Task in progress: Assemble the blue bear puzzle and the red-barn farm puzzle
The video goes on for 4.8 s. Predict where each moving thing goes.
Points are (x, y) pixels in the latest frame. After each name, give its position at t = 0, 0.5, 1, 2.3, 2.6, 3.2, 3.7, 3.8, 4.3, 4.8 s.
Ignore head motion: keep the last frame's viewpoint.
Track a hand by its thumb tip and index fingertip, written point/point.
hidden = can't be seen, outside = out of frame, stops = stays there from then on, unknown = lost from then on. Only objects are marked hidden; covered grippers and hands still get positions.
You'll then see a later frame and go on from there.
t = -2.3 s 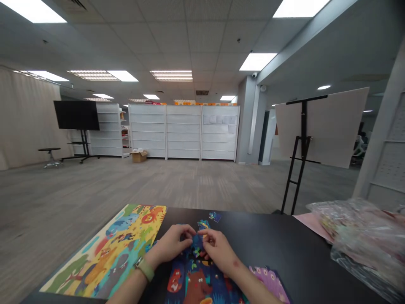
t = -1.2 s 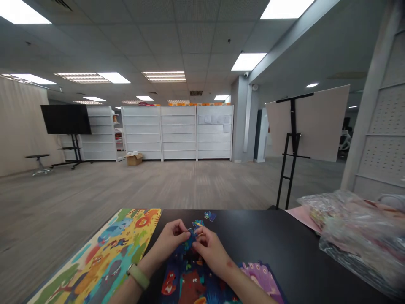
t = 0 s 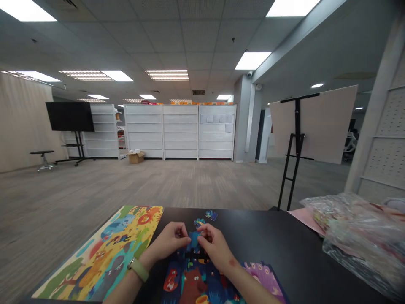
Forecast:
blue puzzle piece with green marks: (195, 241) (195, 244) (194, 241) (194, 250) (213, 236) stops
dark blue puzzle piece: (211, 215) (211, 215) (211, 215) (211, 215) (211, 215) (211, 215) (211, 215) (211, 215) (213, 217) (193, 236)
left hand: (192, 239)/(185, 240) (192, 243)/(194, 236) (188, 233)/(188, 232) (183, 245)/(191, 242) (177, 234)/(184, 231) (175, 233)/(179, 221) (174, 235)/(179, 222) (174, 235)/(179, 222) (172, 235)/(179, 222) (191, 238)/(195, 231)
right hand: (197, 237)/(197, 233) (198, 237)/(195, 234) (199, 237)/(196, 232) (196, 241)/(190, 238) (217, 223)/(210, 225) (223, 227)/(216, 225) (230, 224)/(223, 214) (224, 219)/(221, 213) (215, 221)/(215, 214) (196, 235)/(197, 228)

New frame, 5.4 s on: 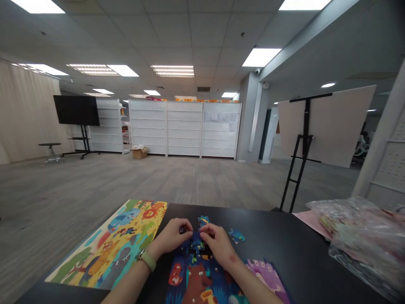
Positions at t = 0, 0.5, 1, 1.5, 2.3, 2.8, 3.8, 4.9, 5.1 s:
dark blue puzzle piece: (197, 241) (196, 247) stops
puzzle piece with yellow beehive: (206, 233) (206, 233) (206, 233) (206, 233) (205, 233) (211, 239) (210, 252) stops
left hand: (191, 234)/(193, 235) (191, 243)/(191, 238) (189, 254)/(193, 239) (178, 231)/(180, 226) (175, 230)/(181, 222) (182, 225)/(187, 218) (200, 258)/(207, 256) (179, 233)/(183, 219) (182, 228)/(183, 217)
right hand: (201, 234)/(199, 234) (199, 238)/(197, 238) (215, 229)/(207, 223) (227, 238)/(222, 231) (217, 241)/(207, 239) (215, 242)/(211, 231) (238, 217)/(234, 220) (244, 234)/(240, 231) (244, 230)/(236, 226)

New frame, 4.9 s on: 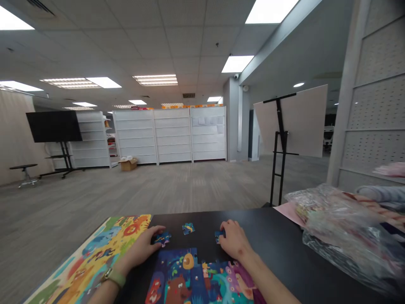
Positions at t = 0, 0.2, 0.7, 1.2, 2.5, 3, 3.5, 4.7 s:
blue puzzle piece with yellow stripe: (188, 228) (188, 228) (190, 229) (182, 233) (203, 253) stops
blue puzzle piece with orange streak: (163, 239) (161, 236) (212, 237) (216, 237) (217, 236) (214, 247) (214, 250) (221, 243)
left hand: (161, 245)/(166, 229) (163, 240)/(165, 227) (194, 233)/(196, 220) (182, 240)/(186, 225) (202, 249)/(203, 248) (199, 250)/(205, 246) (199, 260)/(205, 250) (203, 261)/(206, 251)
right hand: (225, 236)/(222, 232) (224, 231)/(217, 228) (214, 234)/(211, 230) (218, 232)/(214, 229) (220, 235)/(212, 226) (218, 247)/(213, 238) (220, 249)/(215, 244) (216, 234)/(215, 231)

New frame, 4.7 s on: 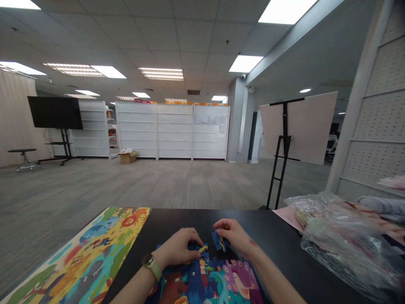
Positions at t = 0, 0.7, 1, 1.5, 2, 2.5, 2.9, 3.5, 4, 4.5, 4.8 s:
blue puzzle piece with orange streak: (220, 241) (218, 246) (218, 247) (218, 246) (218, 246) (209, 244) (208, 246) (207, 246) (217, 248) (220, 251) (216, 250)
left hand: (201, 257)/(204, 248) (201, 258)/(204, 246) (203, 260)/(203, 248) (199, 258)/(201, 247) (190, 228)/(195, 230) (193, 253)/(197, 243) (193, 254)/(197, 245) (195, 258)/(197, 245) (200, 243)/(202, 240) (208, 264)/(214, 250) (212, 283)/(215, 259)
right hand: (216, 232)/(214, 229) (219, 214)/(211, 227) (219, 214)/(212, 227) (219, 214)/(211, 226) (215, 218)/(210, 228) (202, 252)/(202, 241) (202, 252)/(203, 244) (205, 251)/(203, 243) (211, 238)/(210, 241) (218, 244)/(217, 246) (219, 248)/(217, 246)

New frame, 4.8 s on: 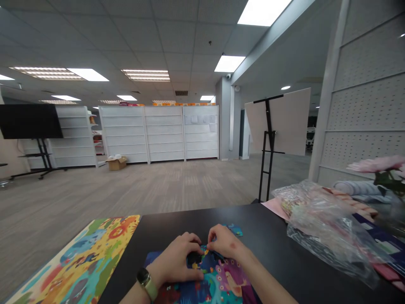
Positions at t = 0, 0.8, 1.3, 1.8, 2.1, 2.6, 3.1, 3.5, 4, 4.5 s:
blue puzzle piece with green marks: (223, 229) (223, 229) (223, 229) (223, 229) (224, 230) (223, 234) (222, 244) stops
blue puzzle piece with orange streak: (208, 249) (209, 240) (208, 244) stops
left hand: (204, 283)/(206, 259) (195, 282)/(195, 253) (196, 282)/(202, 247) (192, 282)/(206, 250) (192, 282)/(206, 249) (193, 284)/(202, 246) stops
right hand: (211, 247)/(209, 245) (211, 234)/(215, 232) (214, 246)/(210, 239) (235, 211)/(229, 208) (232, 224)/(226, 215) (226, 231)/(219, 223) (227, 241)/(223, 237) (223, 232)/(215, 231) (224, 235)/(215, 234) (223, 244)/(217, 239)

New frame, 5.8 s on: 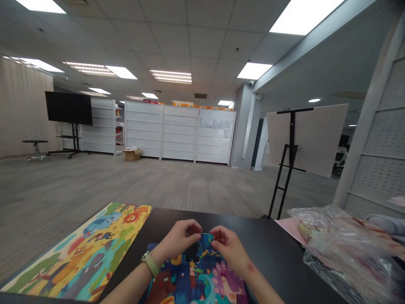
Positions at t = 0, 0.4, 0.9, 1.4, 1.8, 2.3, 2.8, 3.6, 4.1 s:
teal puzzle piece: (206, 242) (195, 244) (193, 249) (194, 249) (194, 249) (193, 252) (190, 253) stops
left hand: (200, 237)/(202, 234) (196, 239)/(198, 238) (193, 243)/(195, 242) (193, 247)/(195, 245) (193, 248)/(194, 246) (191, 250)/(195, 235) (193, 242)/(197, 236) (179, 303)/(186, 275) outside
right hand: (212, 243)/(210, 235) (214, 239)/(211, 231) (214, 242)/(211, 236) (214, 243)/(210, 237) (214, 243)/(210, 238) (213, 243)/(211, 240) (215, 241)/(212, 237) outside/(185, 274) outside

